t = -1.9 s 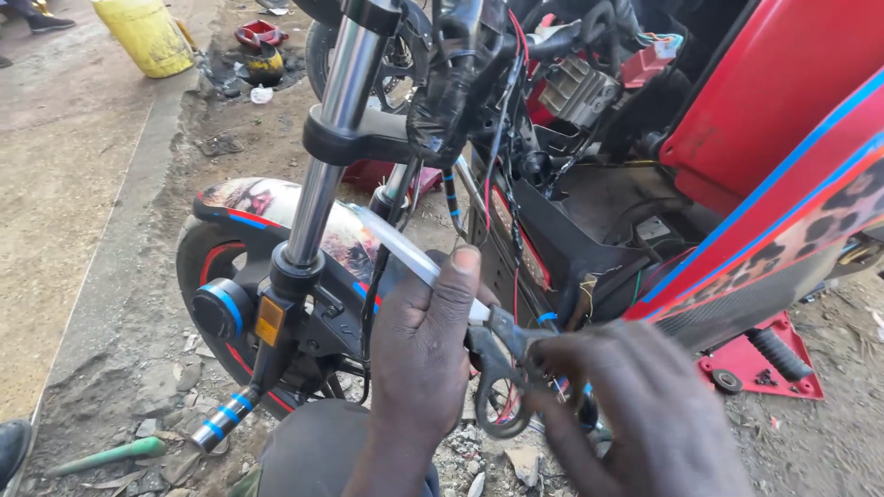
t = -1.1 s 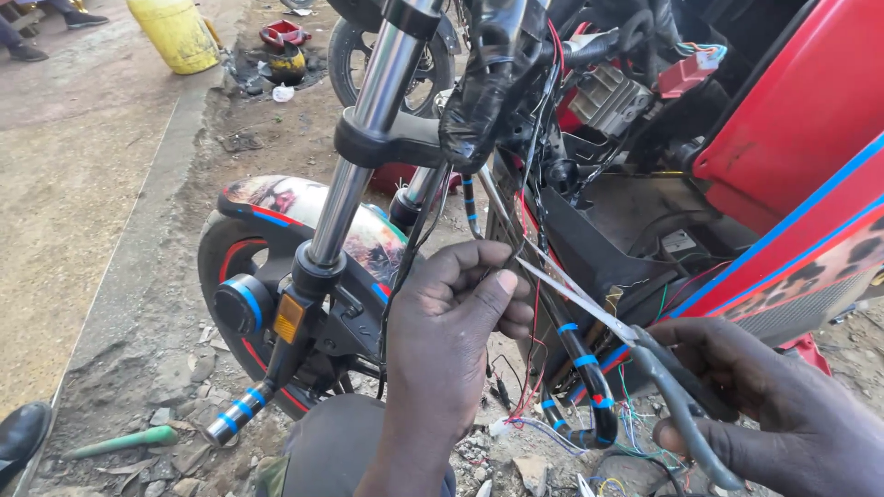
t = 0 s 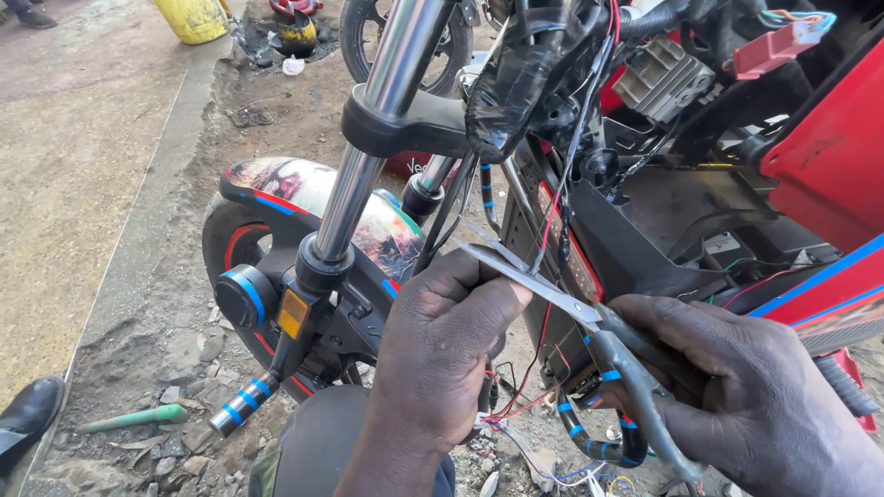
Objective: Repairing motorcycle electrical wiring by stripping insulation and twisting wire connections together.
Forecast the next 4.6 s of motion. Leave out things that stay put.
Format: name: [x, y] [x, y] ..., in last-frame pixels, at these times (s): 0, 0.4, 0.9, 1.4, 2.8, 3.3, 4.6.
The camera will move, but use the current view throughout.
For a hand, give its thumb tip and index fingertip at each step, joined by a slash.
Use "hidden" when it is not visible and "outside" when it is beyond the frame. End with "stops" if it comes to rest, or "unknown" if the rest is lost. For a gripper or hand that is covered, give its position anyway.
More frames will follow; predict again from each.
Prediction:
grey-handled scissors: [591, 319] [581, 322] [644, 354] [582, 335] [554, 343] [709, 291] hidden
wire harness with white connector: [506, 366] [500, 369] [482, 374] [497, 379] [490, 389] [555, 379] [634, 338]
left hand: [520, 292]/[513, 306] [518, 294]/[514, 306] [486, 285]/[449, 308] [487, 288]/[486, 309] [485, 311]/[481, 327] [550, 331]/[576, 312] [661, 365]/[659, 379]
right hand: [604, 392]/[597, 329] [583, 399]/[586, 348] [670, 434]/[651, 380] [595, 419]/[583, 357] [556, 433]/[558, 382] [634, 384]/[656, 275] unknown

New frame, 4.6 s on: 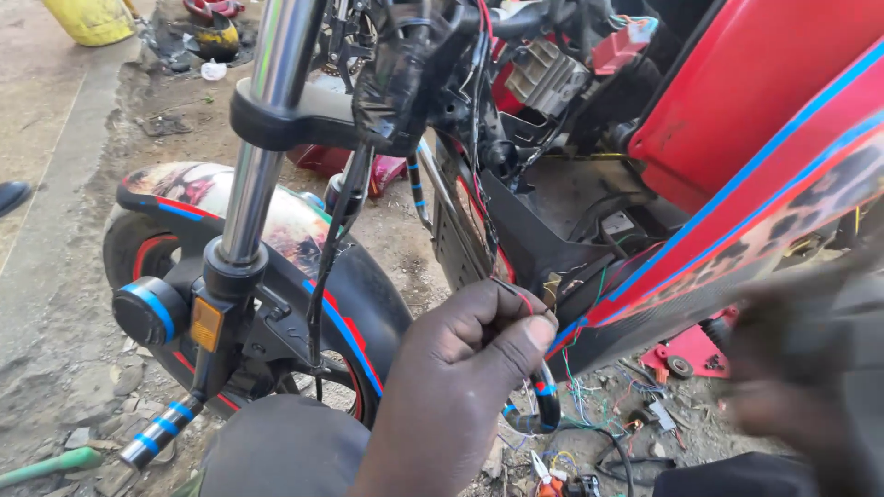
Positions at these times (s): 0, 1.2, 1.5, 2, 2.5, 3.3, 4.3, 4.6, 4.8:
grey-handled scissors: hidden [826, 286] [787, 296] [737, 310] [645, 328] [583, 351] stops
wire harness with white connector: [525, 306] [642, 389] [599, 346] [633, 394] [524, 298] [534, 316] [536, 316] [541, 317] [532, 310]
left hand: [548, 328]/[547, 341] [655, 417]/[567, 447] [602, 376]/[566, 413] [620, 411]/[612, 399] [525, 312]/[514, 360] [534, 328]/[496, 370] [533, 327]/[531, 364] [524, 334]/[540, 337] [523, 329]/[529, 340]

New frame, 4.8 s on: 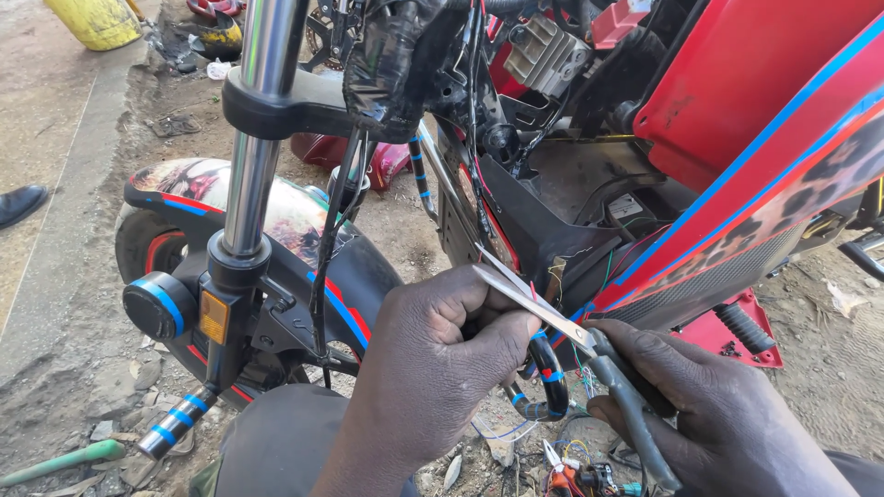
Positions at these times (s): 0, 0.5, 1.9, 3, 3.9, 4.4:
grey-handled scissors: [587, 341] [591, 347] [733, 274] [762, 288] [716, 282] [760, 273]
wire harness with white connector: [535, 298] [544, 301] [559, 329] [621, 375] [565, 356] [512, 310]
left hand: [526, 318]/[531, 330] [529, 310]/[540, 336] [547, 338]/[546, 352] [610, 381]/[602, 384] [565, 367]/[550, 349] [535, 325]/[538, 298]
right hand: [601, 411]/[589, 326] [597, 436]/[580, 337] [639, 368]/[650, 278] [642, 376]/[669, 295] [618, 379]/[630, 292] [679, 360]/[688, 282]

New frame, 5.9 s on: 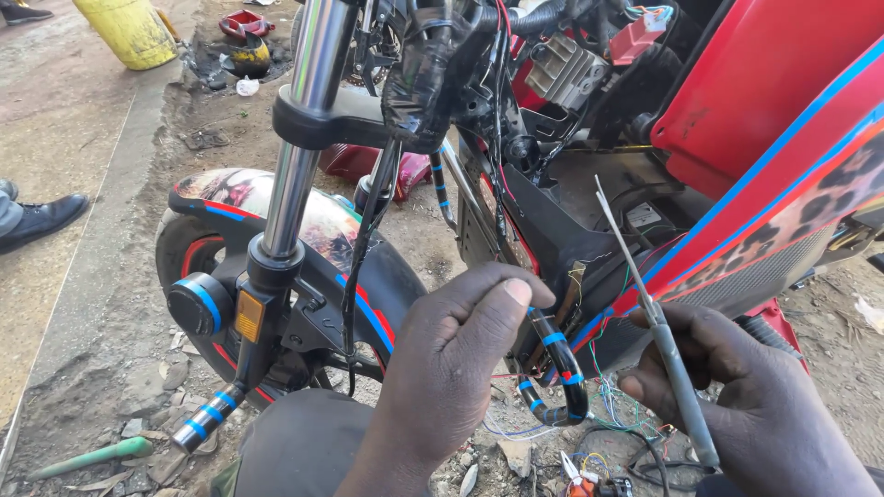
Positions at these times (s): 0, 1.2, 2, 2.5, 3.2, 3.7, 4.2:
grey-handled scissors: [651, 306] [618, 321] [608, 311] [643, 290] [646, 289] [640, 296] [646, 293]
wire harness with white connector: [508, 373] [519, 386] [544, 336] [559, 345] [572, 348] [571, 361] [561, 359]
left hand: [515, 286]/[549, 307] [535, 305]/[510, 336] [503, 280]/[508, 247] [545, 315]/[565, 306] [578, 359]/[585, 355] [585, 363]/[576, 371] [545, 312]/[561, 336]
right hand: [626, 391]/[631, 318] [615, 400]/[621, 340] [559, 401]/[560, 334] [583, 374]/[577, 319] [590, 370]/[582, 319] [577, 375]/[581, 326] [585, 378]/[581, 321]

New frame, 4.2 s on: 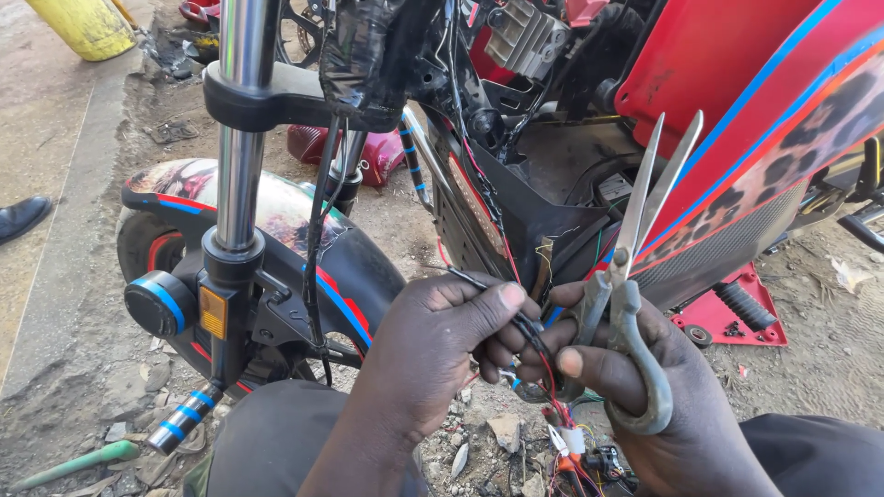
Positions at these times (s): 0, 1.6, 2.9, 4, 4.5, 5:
grey-handled scissors: [619, 268] hidden outside stops
wire harness with white connector: [536, 340] [455, 365] [501, 409] [530, 426] [512, 412] [504, 410]
left hand: [517, 293]/[535, 316] [428, 239]/[471, 251] [405, 231]/[420, 288] [429, 284]/[436, 332] [380, 228]/[422, 263] [377, 232]/[423, 263]
right hand: [561, 358]/[557, 300] [634, 360]/[713, 327] [583, 485]/[564, 438] outside/[569, 430] [568, 467]/[541, 451] [557, 460]/[531, 445]

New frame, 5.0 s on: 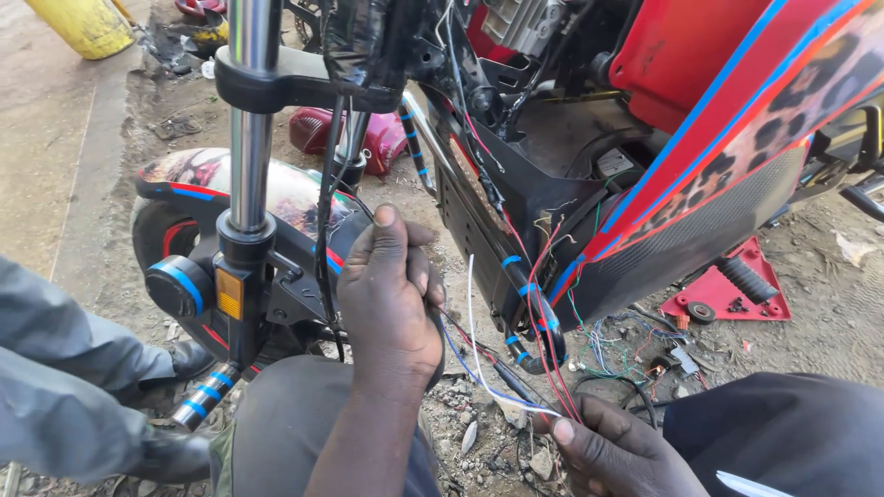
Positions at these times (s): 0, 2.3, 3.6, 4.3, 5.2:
wire harness with white connector: [508, 378] [507, 334] [499, 353] [476, 296] [529, 307]
left hand: [382, 211]/[427, 240] [393, 264]/[419, 267] [509, 297]/[496, 318] [497, 295]/[495, 305] [520, 318]/[522, 324]
right hand: [560, 427]/[535, 414] [586, 387]/[584, 408] [507, 420]/[536, 426] [508, 293]/[501, 289] [604, 241]/[583, 256]

